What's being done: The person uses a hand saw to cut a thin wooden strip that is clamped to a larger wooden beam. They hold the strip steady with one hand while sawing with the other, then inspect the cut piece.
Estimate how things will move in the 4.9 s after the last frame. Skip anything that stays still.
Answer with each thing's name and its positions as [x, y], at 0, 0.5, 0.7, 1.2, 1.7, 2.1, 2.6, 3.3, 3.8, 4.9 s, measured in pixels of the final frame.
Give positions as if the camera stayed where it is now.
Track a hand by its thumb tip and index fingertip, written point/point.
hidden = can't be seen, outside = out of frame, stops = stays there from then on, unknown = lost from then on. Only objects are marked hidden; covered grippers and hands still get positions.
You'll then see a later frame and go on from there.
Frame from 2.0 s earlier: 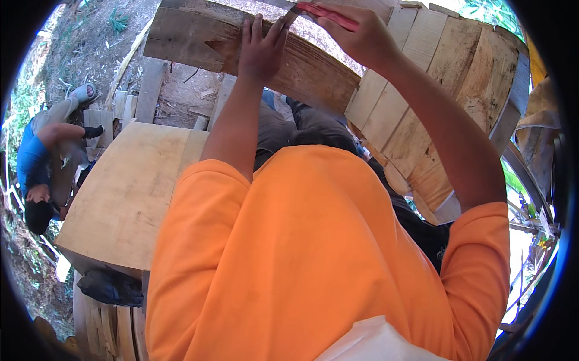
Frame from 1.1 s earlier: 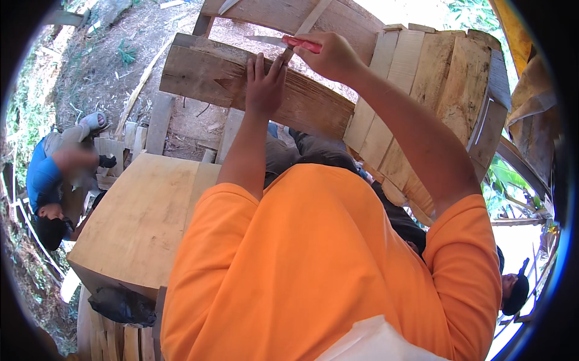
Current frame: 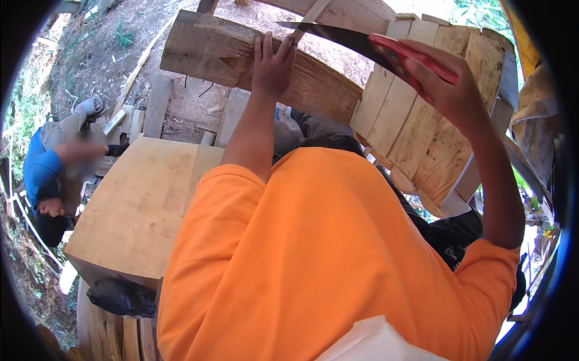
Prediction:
hand saw with red handle: [366, 45] [295, 19] [310, 22] [336, 32] [298, 21] [323, 34] [327, 36] [354, 56] [405, 63] [448, 92]
longer thin wooden strip: [316, 11] [318, 10] [319, 10] [310, 13] [386, 21] [395, 21] [391, 19] [245, 12] [208, 168] [238, 113]
left hand: [290, 58]/[293, 43] [290, 59]/[294, 43] [293, 58]/[297, 43] [289, 58]/[292, 42] [291, 57]/[293, 39] [290, 54]/[292, 38] outside unknown
right hand: [410, 63]/[398, 46] [312, 20]/[307, 14] [330, 25]/[324, 20] [365, 36]/[355, 26] [309, 23]/[311, 15] [342, 31]/[338, 28] [342, 28]/[340, 36] [380, 53]/[372, 53] [471, 103]/[454, 73] [468, 100]/[465, 81]

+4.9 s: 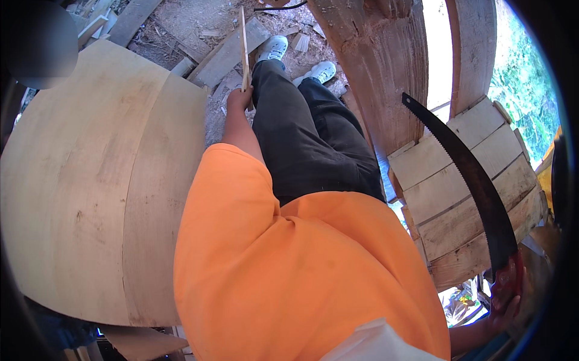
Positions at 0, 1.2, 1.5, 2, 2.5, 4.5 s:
hand saw with red handle: [484, 199] [484, 152] [451, 101] [449, 116] stops
longer thin wooden strip: [244, 54] hidden hidden hidden [552, 186] [511, 269]
shorter thin wooden strip: hidden outside [483, 123] [470, 132] [456, 64] [442, 114]
right hand: [509, 260]/[511, 230] [415, 175]/[442, 159] [384, 113]/[410, 98] [473, 265]/[485, 235] [464, 232]/[466, 210] [421, 245]/[429, 219]

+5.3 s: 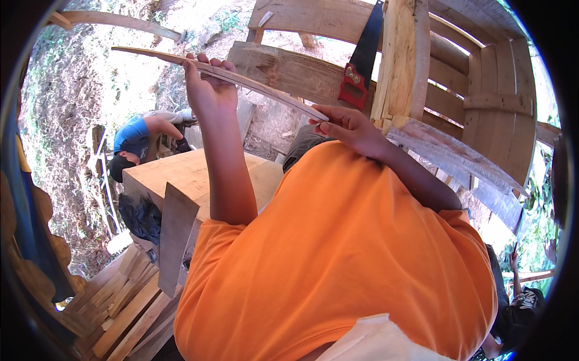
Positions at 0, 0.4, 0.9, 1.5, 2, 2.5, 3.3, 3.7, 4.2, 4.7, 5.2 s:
longer thin wooden strip: [226, 75] [226, 64] [210, 52] [213, 49] [238, 41] [265, 19] [296, 64] [297, 69] [295, 67] [265, 8] [250, 10]
shorter thin wooden strip: [253, 88] [257, 83] [259, 79] [263, 82] [279, 76] [277, 65] hidden hidden [281, 96] [269, 35] [269, 18]
left hand: [185, 64]/[193, 56] [193, 54]/[198, 46] [199, 48]/[199, 42] [206, 42]/[206, 37] [251, 49]/[255, 39] [288, 44]/[282, 48] [288, 98]/[283, 95] [288, 99]/[285, 94] [287, 97]/[282, 98] [272, 34]/[280, 27] [272, 28]/[269, 18]
right hand: [323, 125]/[311, 108] [325, 121]/[313, 108] [326, 122]/[315, 107] [322, 129]/[318, 129] [327, 124]/[325, 127] [321, 117]/[320, 113] [344, 111]/[352, 110] [351, 106]/[361, 102] [337, 116]/[343, 114] [286, 82]/[295, 71] [296, 73]/[304, 61]

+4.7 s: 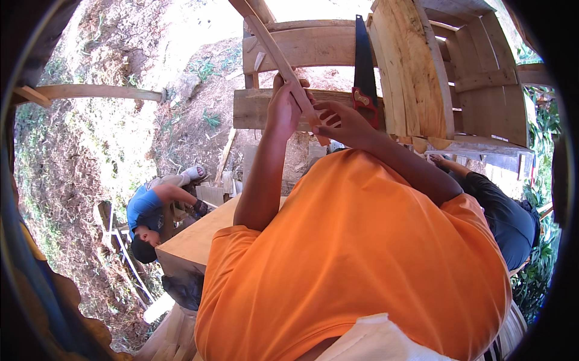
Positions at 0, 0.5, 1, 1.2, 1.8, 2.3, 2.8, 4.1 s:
longer thin wooden strip: [274, 52] [266, 58] [271, 58] [274, 53] [276, 38] [257, 74] [263, 87] [263, 87]
shorter thin wooden strip: [288, 81] [288, 64] [301, 58] [301, 60] [314, 49] [344, 58] [327, 113] [313, 76]
left hand: [292, 80]/[296, 71] [297, 76]/[288, 65] [294, 73]/[286, 62] [303, 72]/[293, 58] [307, 70]/[296, 60] [263, 97]/[250, 87] [311, 115]/[312, 105] [316, 104]/[309, 88]
right hand: [319, 126]/[320, 112] [329, 116]/[330, 102] [339, 118]/[339, 105] [340, 120]/[340, 107] [352, 104]/[351, 100] [368, 113]/[366, 107] [363, 130]/[361, 120] [373, 129]/[371, 129]

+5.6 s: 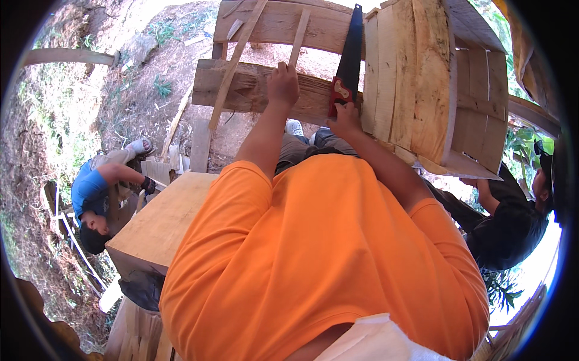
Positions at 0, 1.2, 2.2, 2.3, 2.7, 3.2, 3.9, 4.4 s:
hand saw with red handle: [348, 65] [356, 64] [348, 66] [345, 64] [331, 50] [333, 46] [326, 52] [336, 53]
right hand: [329, 120]/[338, 105] [391, 81]/[398, 82] [377, 80]/[400, 86] [374, 76]/[399, 82] [351, 53]/[375, 55] [350, 45]/[367, 40] [341, 51]/[364, 55] [354, 52]/[374, 52]

